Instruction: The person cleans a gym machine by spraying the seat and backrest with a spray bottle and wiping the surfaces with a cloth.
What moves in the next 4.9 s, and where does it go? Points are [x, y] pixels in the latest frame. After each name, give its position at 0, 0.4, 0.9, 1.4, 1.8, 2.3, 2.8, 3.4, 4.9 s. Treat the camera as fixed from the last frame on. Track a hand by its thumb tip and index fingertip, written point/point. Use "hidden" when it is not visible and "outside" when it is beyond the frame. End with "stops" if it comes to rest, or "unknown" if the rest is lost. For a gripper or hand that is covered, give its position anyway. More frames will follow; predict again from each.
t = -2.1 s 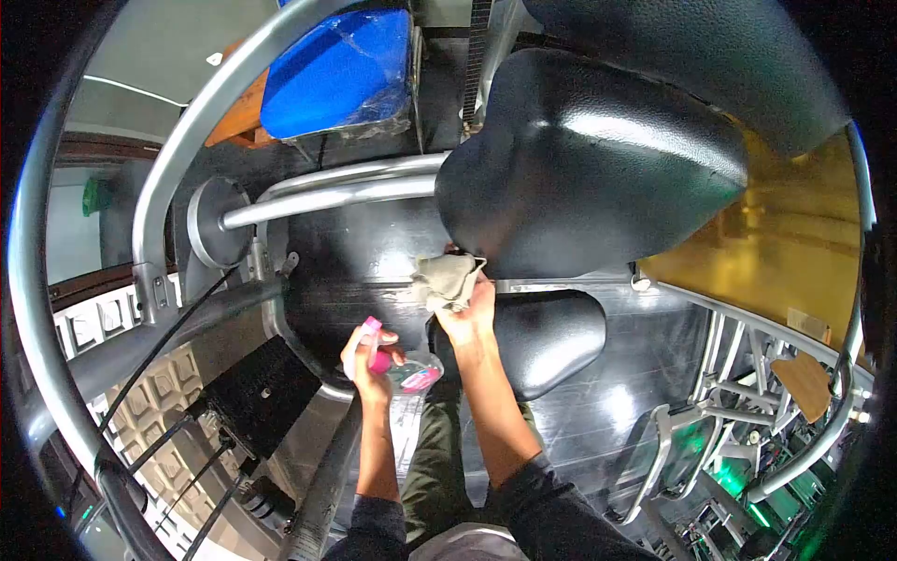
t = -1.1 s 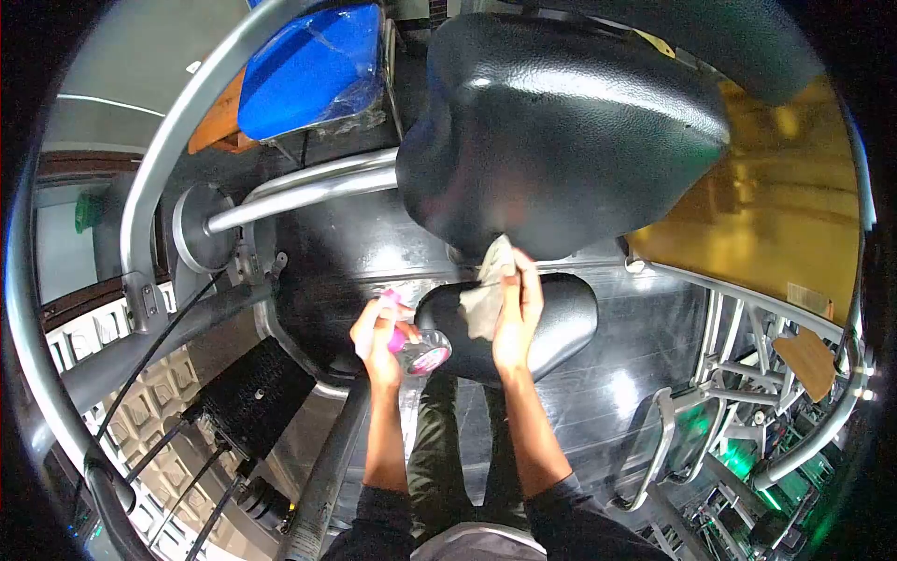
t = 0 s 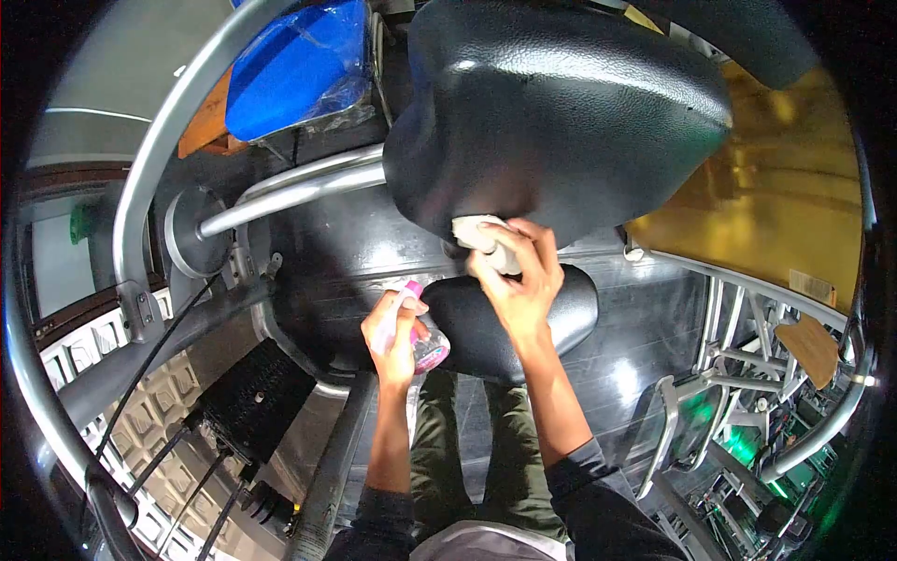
clear spray bottle with pink nozzle: [421, 334] [433, 346] [450, 333] [488, 323] [508, 321] [524, 321] [541, 314] [555, 309] [532, 310]
beige cleaning cloth: [485, 240] [518, 246] [530, 252] [540, 257] [556, 243] [574, 245] [598, 244] [605, 245] [579, 261]
left hand: [409, 302]/[420, 306] [429, 315]/[440, 323] [444, 296]/[455, 305] [487, 291]/[491, 298] [501, 290]/[507, 296] [519, 292]/[525, 295] [539, 287]/[544, 288] [557, 273]/[549, 283] [539, 285]/[537, 287]
right hand: [478, 253]/[490, 229] [511, 259]/[523, 237] [526, 262]/[532, 242] [540, 262]/[547, 242] [551, 253]/[564, 231] [570, 252]/[583, 233] [595, 248]/[610, 233] [631, 221]/[627, 206] [596, 250]/[595, 240]

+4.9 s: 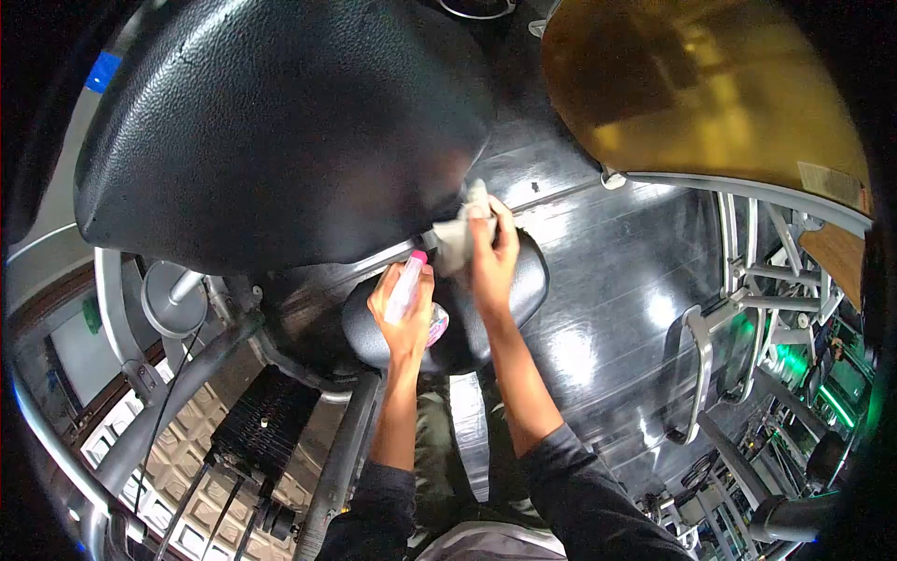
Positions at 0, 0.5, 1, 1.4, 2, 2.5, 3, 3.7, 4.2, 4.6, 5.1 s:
clear spray bottle with pink nozzle: [419, 304] [383, 323] [367, 336] [358, 347] [323, 364] [321, 373] [306, 371] [288, 374] [299, 387] [298, 383] [298, 379]
beige cleaning cloth: [460, 231] [429, 239] [418, 263] [375, 251] [349, 267] [334, 280] [326, 289] [288, 301] [322, 289] [343, 282] [368, 282]
left hand: [420, 274]/[421, 276] [383, 298]/[383, 297] [363, 308]/[366, 306] [358, 317]/[358, 318] [315, 336]/[320, 340] [314, 348]/[322, 350] [301, 348]/[309, 349] [280, 352]/[287, 355] [292, 368]/[300, 368] [293, 363]/[299, 363] [292, 357]/[298, 358]
right hand: [476, 212]/[481, 197] [450, 213]/[463, 209] [442, 236]/[450, 236] [374, 247]/[399, 231] [351, 265]/[360, 254] [340, 275]/[342, 265] [330, 285]/[328, 269] [290, 265]/[282, 265] [332, 266]/[315, 264] [346, 262]/[333, 260] [373, 267]/[360, 259]

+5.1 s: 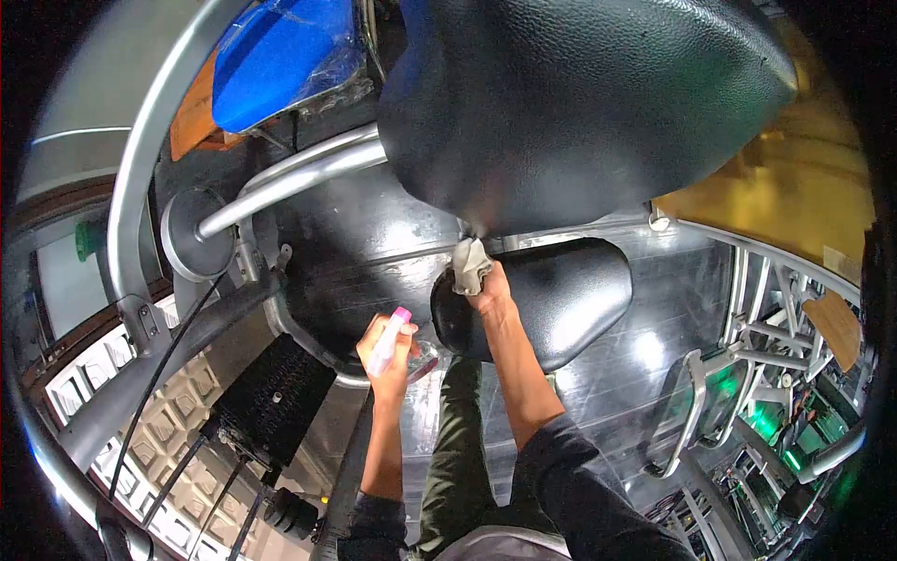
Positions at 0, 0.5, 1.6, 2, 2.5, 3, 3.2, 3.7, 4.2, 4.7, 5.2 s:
clear spray bottle with pink nozzle: [406, 355] [417, 352] [460, 360] [464, 362] [500, 356] [530, 321] [531, 308] [538, 301] [537, 308] [513, 340] [485, 352]
beige cleaning cloth: [469, 264] [455, 269] [476, 263] [509, 254] [553, 243] [575, 239] [539, 251] [569, 240] [559, 241] [505, 255] [502, 259]
left hand: [406, 327]/[411, 330] [421, 331]/[423, 331] [460, 334]/[464, 339] [466, 334]/[469, 338] [502, 327]/[502, 332] [533, 292]/[534, 295] [535, 280]/[538, 280] [542, 278]/[545, 274] [539, 291]/[539, 292] [509, 322]/[505, 322] [475, 335]/[477, 331]
right hand: [478, 249]/[468, 238] [479, 246]/[486, 250] [505, 239]/[506, 244] [547, 231]/[554, 233] [585, 227]/[587, 232] [607, 222]/[610, 223] [565, 227]/[567, 229] [597, 213]/[592, 207] [590, 225]/[581, 216] [531, 236]/[515, 229] [516, 235]/[497, 235]

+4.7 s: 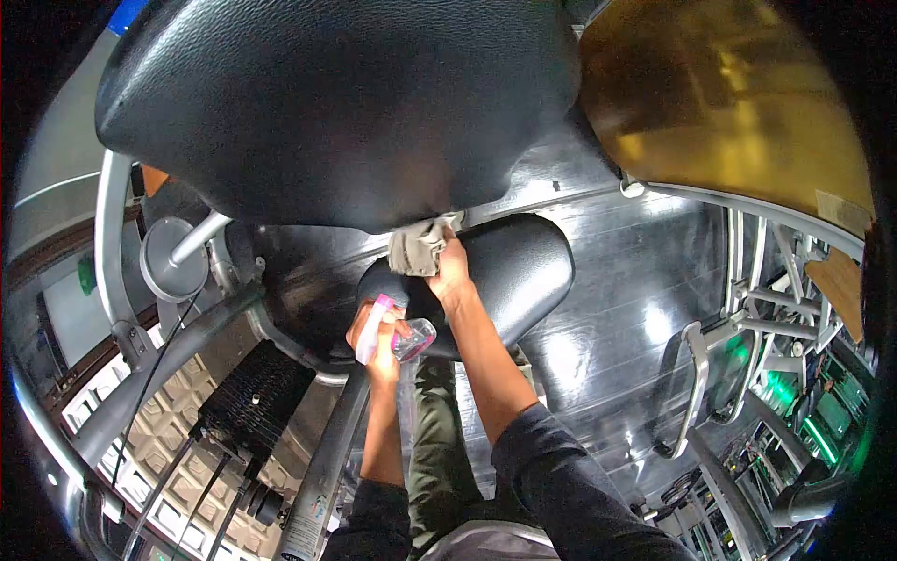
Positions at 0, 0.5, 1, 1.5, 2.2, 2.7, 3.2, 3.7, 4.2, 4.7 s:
clear spray bottle with pink nozzle: [398, 334] [370, 347] [324, 364] [373, 369] [494, 321] [482, 332] [478, 332] [477, 324] [477, 324] [464, 339]
beige cleaning cloth: [418, 245] [412, 250] [379, 253] [514, 261] [577, 292] [539, 248] [520, 236] [525, 232] [498, 227] [500, 238]
left hand: [386, 315]/[394, 316] [353, 331]/[365, 326] [310, 347]/[322, 347] [379, 327]/[383, 315] [509, 252]/[508, 267] [483, 267]/[487, 276] [479, 265]/[483, 275] [475, 255]/[479, 265] [470, 251]/[481, 264] [450, 276]/[463, 279]
right hand: [443, 222]/[425, 217] [424, 224]/[404, 227] [386, 230]/[370, 225] [538, 234]/[516, 229] [581, 279]/[584, 258] [536, 250]/[531, 232] [515, 243]/[510, 227] [503, 217]/[505, 210] [497, 230]/[498, 220] [500, 246]/[491, 230]

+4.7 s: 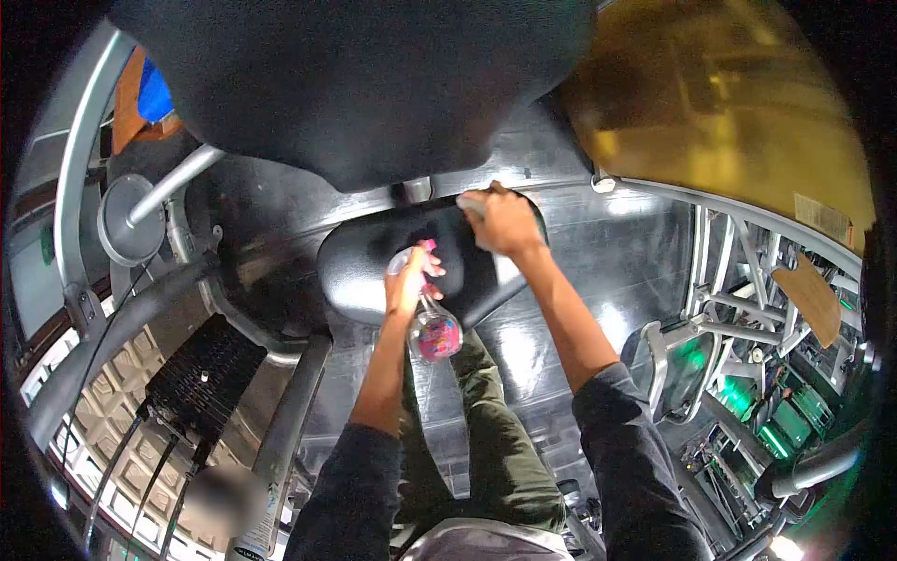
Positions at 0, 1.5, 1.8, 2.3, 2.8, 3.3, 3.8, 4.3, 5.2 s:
clear spray bottle with pink nozzle: [430, 313] [370, 319] [366, 318] [371, 316] [370, 316] [370, 318] [369, 328] [363, 332] [361, 332]
beige cleaning cloth: [475, 208] [416, 230] [458, 212] [436, 223] [415, 228] [408, 221] [398, 225] [363, 235] [336, 235]
left hand: [420, 243]/[432, 249] [337, 249]/[378, 256] [328, 246]/[378, 257] [330, 243]/[378, 254] [331, 245]/[378, 255] [337, 252]/[380, 258] [338, 272]/[371, 275] [332, 277]/[362, 283] [334, 281]/[365, 286]
right hand: [475, 216]/[466, 199] [415, 240]/[416, 218] [449, 211]/[449, 196] [424, 197]/[445, 192] [404, 209]/[424, 198] [408, 229]/[399, 211] [397, 236]/[389, 216] [365, 243]/[355, 227] [326, 241]/[339, 223]

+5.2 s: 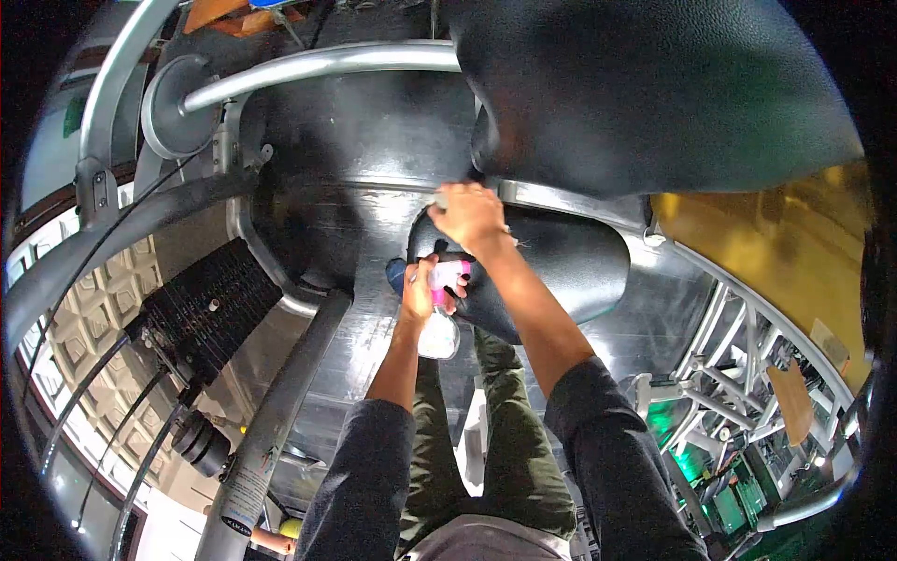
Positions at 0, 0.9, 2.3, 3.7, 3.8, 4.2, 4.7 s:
clear spray bottle with pink nozzle: [442, 316] [438, 316] [399, 335] [387, 358] [388, 357] [385, 363] [398, 363]
beige cleaning cloth: [443, 206] [457, 215] [455, 224] [416, 244] [469, 226] [452, 261] [473, 274]
left hand: [431, 255]/[457, 269] [433, 257]/[454, 271] [379, 275]/[403, 283] [362, 305]/[388, 307] [365, 304]/[391, 306] [357, 307]/[384, 307] [375, 306]/[406, 313]
right hand: [433, 209]/[447, 195] [452, 214]/[445, 196] [453, 235]/[455, 212] [413, 266]/[406, 256] [409, 239]/[404, 223] [400, 283]/[400, 261] [474, 290]/[459, 283]

